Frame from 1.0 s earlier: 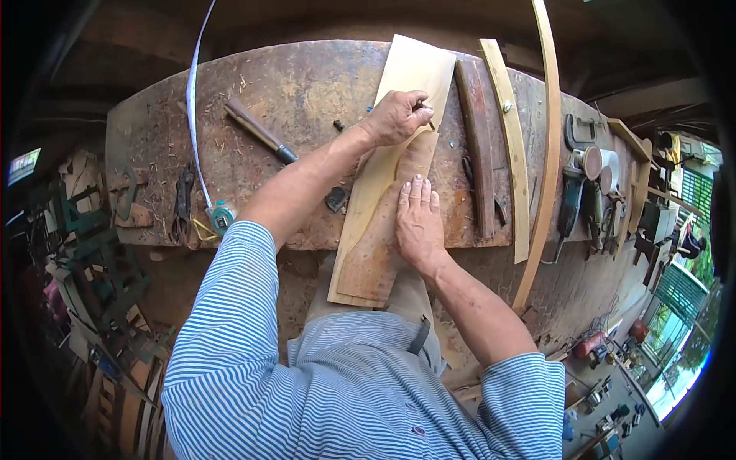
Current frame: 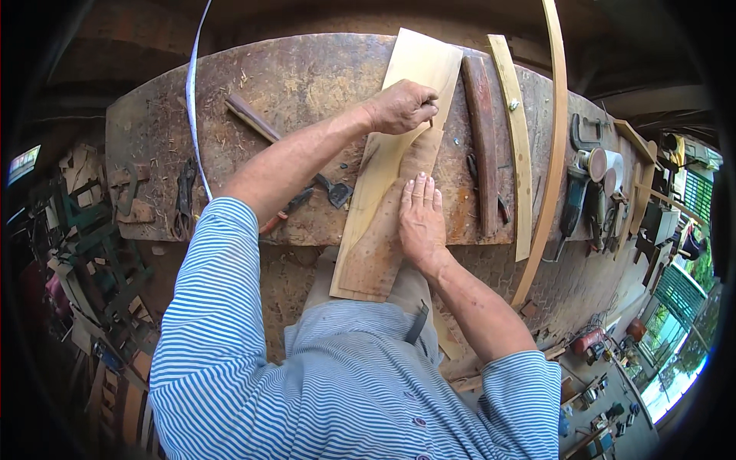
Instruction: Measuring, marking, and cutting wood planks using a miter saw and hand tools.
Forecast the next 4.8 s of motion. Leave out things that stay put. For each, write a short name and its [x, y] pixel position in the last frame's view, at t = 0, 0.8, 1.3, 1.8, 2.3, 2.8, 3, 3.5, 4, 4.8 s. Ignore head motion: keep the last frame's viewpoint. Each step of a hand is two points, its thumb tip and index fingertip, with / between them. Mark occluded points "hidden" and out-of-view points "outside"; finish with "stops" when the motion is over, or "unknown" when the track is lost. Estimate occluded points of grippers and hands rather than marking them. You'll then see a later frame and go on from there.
curved brown wooden template: [389, 224] [390, 226] [394, 223] [392, 225] [393, 223] [394, 223] [395, 222] [392, 215] [395, 215] [401, 235]
short pencil: [430, 117] [389, 161] [387, 172] [349, 238] [336, 258] [332, 280] [334, 305] [377, 308] [319, 297] [313, 336]
left hand: [437, 109]/[430, 112] [391, 159]/[391, 158] [391, 164]/[388, 161] [350, 238]/[353, 232] [338, 260]/[339, 252] [335, 281]/[333, 273] [337, 305]/[336, 297] [380, 307]/[378, 303] [325, 301]/[324, 296] [306, 336]/[311, 335]
right hand: [410, 213]/[413, 180] [415, 213]/[417, 177] [408, 224]/[417, 173] [404, 229]/[417, 173] [405, 228]/[418, 171] [404, 224]/[416, 166] [406, 223]/[418, 164] [402, 220]/[414, 158] [404, 220]/[417, 159] [423, 228]/[388, 220]

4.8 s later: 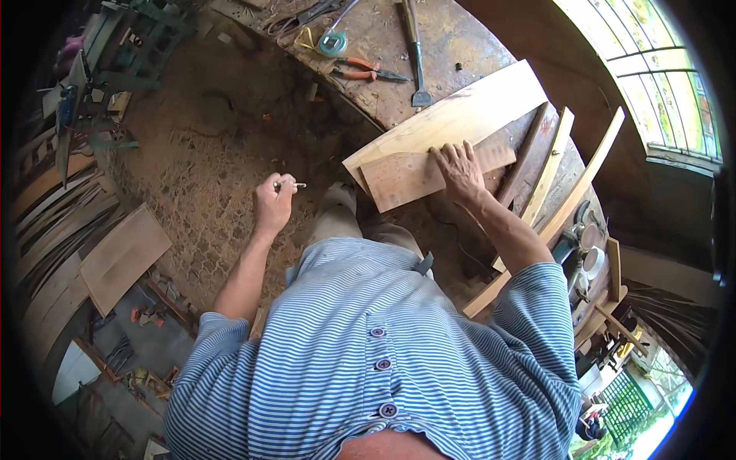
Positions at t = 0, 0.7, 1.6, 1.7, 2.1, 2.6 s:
wide pale wooden plank: [449, 124] [449, 124] [449, 124] [449, 124] [460, 140] [463, 219]
curved brown wooden template: [425, 175] [540, 204] [534, 219] stops
short pencil: [293, 185] [334, 207] [419, 244] [415, 238] [421, 284] [426, 340]
left hand: [289, 179]/[291, 185] [338, 202]/[338, 206] [399, 202]/[404, 172] [376, 158]/[367, 128] [392, 204]/[390, 199] [464, 216]/[465, 224]
right hand: [449, 178]/[434, 148] [525, 225]/[550, 224] [420, 242]/[420, 241] [423, 236]/[416, 236] [418, 204]/[413, 212] [412, 326]/[415, 340]

